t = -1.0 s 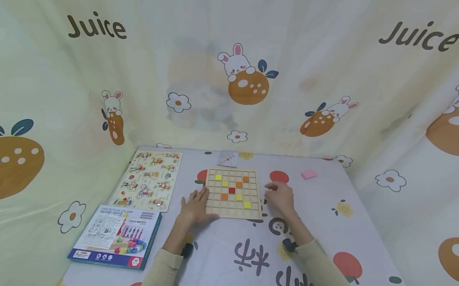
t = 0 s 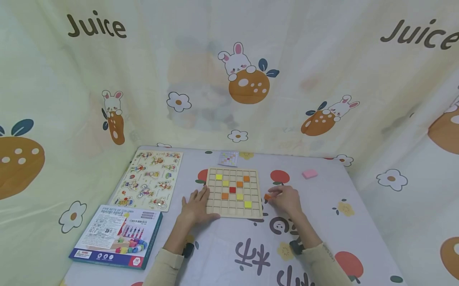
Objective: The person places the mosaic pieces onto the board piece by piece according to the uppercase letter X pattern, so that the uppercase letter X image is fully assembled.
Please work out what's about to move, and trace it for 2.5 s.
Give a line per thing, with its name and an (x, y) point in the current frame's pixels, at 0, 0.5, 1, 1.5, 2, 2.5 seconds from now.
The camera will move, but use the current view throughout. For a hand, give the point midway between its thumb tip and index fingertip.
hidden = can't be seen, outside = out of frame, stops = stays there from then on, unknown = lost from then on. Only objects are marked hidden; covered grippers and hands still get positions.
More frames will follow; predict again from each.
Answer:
orange square mosaic tile: (268, 197) (249, 191) (232, 196) (219, 201) stops
right hand: (276, 194) (259, 185) (242, 188) (228, 194) stops

